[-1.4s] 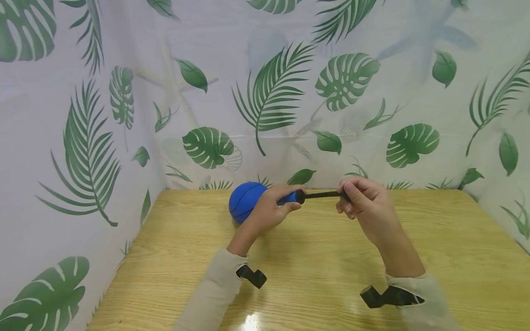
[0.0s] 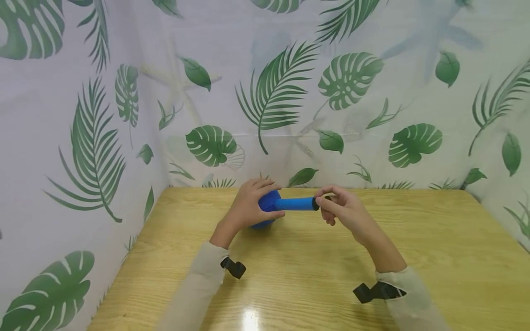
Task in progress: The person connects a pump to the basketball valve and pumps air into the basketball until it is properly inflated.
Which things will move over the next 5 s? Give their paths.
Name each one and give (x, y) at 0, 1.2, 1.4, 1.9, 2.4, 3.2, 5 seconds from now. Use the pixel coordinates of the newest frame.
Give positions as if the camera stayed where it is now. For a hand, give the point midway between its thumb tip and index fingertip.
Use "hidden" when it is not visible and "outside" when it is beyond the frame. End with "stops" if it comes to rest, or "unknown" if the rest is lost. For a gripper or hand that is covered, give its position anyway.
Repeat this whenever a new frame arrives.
small blue basketball: (261, 206) (264, 211) (264, 211) (266, 211) (267, 212) (270, 212) hidden
blue hand pump: (299, 204) (309, 219) (309, 216) (312, 216) (314, 216) (320, 221) (324, 223)
left hand: (290, 198) (286, 206) (288, 206) (289, 206) (290, 206) (300, 209) unknown
right hand: (319, 197) (318, 222) (319, 218) (323, 219) (323, 220) (327, 221) (335, 228)

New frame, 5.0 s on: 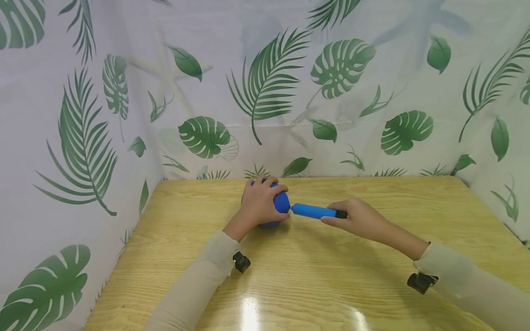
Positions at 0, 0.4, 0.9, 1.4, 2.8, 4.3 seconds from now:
blue hand pump: (318, 212) (320, 212) (322, 213) (324, 213) (359, 198) (353, 212)
right hand: (328, 217) (329, 217) (332, 218) (334, 219) (363, 202) (358, 210)

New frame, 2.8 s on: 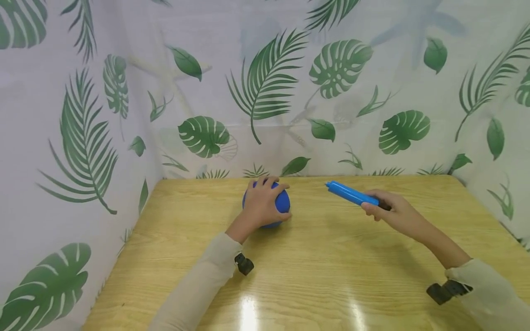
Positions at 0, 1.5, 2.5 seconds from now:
blue hand pump: (357, 197) (351, 211) (351, 215)
right hand: (361, 201) (357, 209) (356, 212)

